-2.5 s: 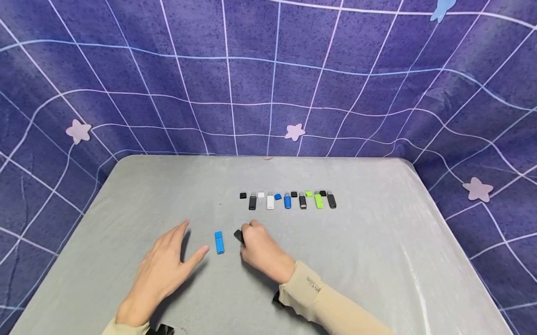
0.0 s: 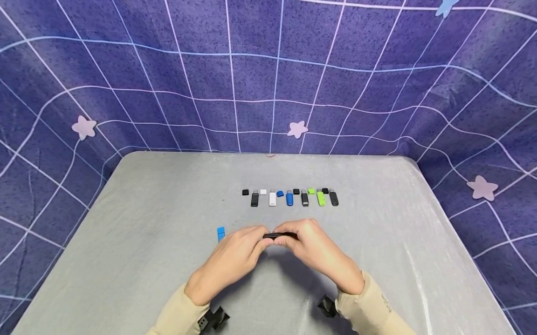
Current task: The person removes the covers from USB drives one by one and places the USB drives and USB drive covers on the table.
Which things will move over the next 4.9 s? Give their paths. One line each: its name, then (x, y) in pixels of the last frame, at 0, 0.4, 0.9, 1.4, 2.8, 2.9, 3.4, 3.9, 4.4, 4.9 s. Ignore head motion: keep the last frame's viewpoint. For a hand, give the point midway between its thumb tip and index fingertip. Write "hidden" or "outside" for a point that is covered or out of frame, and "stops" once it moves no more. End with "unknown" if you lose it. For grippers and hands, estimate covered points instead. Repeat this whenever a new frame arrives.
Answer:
black USB drive: (284, 234) (285, 233) (285, 235) (283, 238) (284, 245) (284, 245) (281, 246) (279, 247) (279, 246) (286, 240)
black USB drive cover: (267, 235) (267, 233) (266, 236) (264, 242) (265, 245) (266, 246) (266, 246) (267, 248) (267, 247) (270, 243)
left hand: (266, 242) (263, 241) (262, 245) (258, 252) (255, 256) (254, 257) (254, 257) (253, 257) (254, 257) (260, 253)
right hand: (265, 238) (265, 237) (266, 242) (267, 247) (264, 254) (265, 255) (269, 255) (268, 255) (272, 256) (271, 247)

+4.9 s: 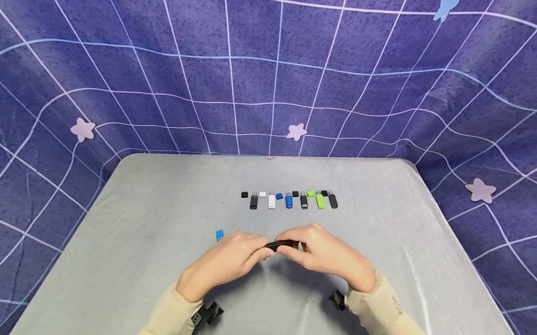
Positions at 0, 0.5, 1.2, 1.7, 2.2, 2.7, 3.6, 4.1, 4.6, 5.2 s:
black USB drive: (285, 243) (284, 244) (283, 246) (285, 249) (329, 218) (301, 210) (273, 183) (257, 182) (243, 187) (235, 196)
black USB drive cover: (269, 246) (269, 245) (269, 245) (271, 248) (227, 227) (234, 222) (228, 187) (229, 181) (226, 187) (222, 194)
left hand: (260, 256) (262, 255) (258, 254) (261, 257) (226, 237) (233, 223) (224, 188) (225, 181) (222, 188) (218, 195)
right hand: (270, 250) (266, 255) (264, 256) (269, 259) (316, 225) (291, 212) (268, 181) (252, 179) (238, 186) (231, 195)

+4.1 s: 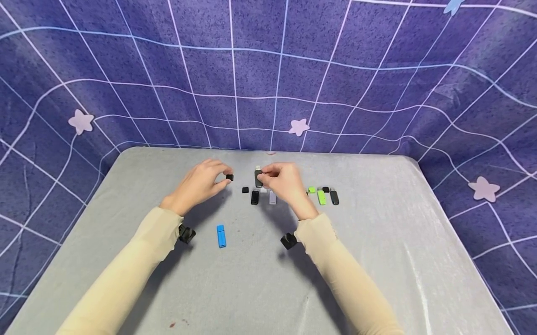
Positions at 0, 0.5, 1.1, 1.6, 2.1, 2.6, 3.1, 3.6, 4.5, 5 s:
black USB drive: (258, 178) (244, 183) (236, 192) (235, 198) stops
black USB drive cover: (230, 177) (228, 183) (223, 190) (227, 192) stops
left hand: (226, 177) (223, 183) (219, 190) (222, 192) (225, 193) (225, 193) (223, 191) (220, 209) (188, 221) (185, 222)
right hand: (254, 175) (240, 181) (232, 191) (230, 197) (232, 199) (233, 199) (232, 201) (242, 217) (207, 244) (207, 243)

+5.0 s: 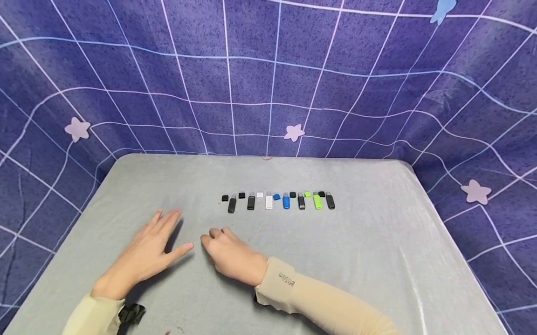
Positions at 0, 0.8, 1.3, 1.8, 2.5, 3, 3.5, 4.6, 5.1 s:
light blue USB drive: (226, 241) (238, 235) (256, 239) (272, 243) (273, 245) (273, 239) (273, 243) (328, 222) (306, 212)
light blue USB drive cover: (221, 234) (229, 234) (245, 240) (260, 243) (265, 244) (264, 239) (264, 243) (198, 229) (201, 224)
left hand: (181, 227) (217, 242) (247, 236) (256, 252) (262, 253) (260, 246) (258, 251) (205, 233) (199, 224)
right hand: (203, 248) (227, 233) (247, 236) (261, 243) (264, 252) (263, 245) (263, 248) (315, 228) (299, 216)

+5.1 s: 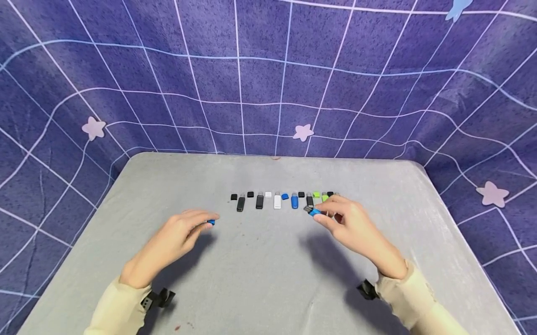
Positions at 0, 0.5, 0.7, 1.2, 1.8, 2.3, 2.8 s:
light blue USB drive: (315, 212) (284, 198) (273, 191) (244, 189) (228, 198) (222, 204) (222, 206)
light blue USB drive cover: (211, 221) (207, 206) (208, 202) (207, 191) (215, 194) (218, 198) (218, 198)
left hand: (209, 222) (204, 208) (202, 204) (204, 190) (211, 193) (213, 198) (214, 198)
right hand: (308, 215) (277, 202) (266, 195) (238, 187) (223, 195) (218, 202) (219, 201)

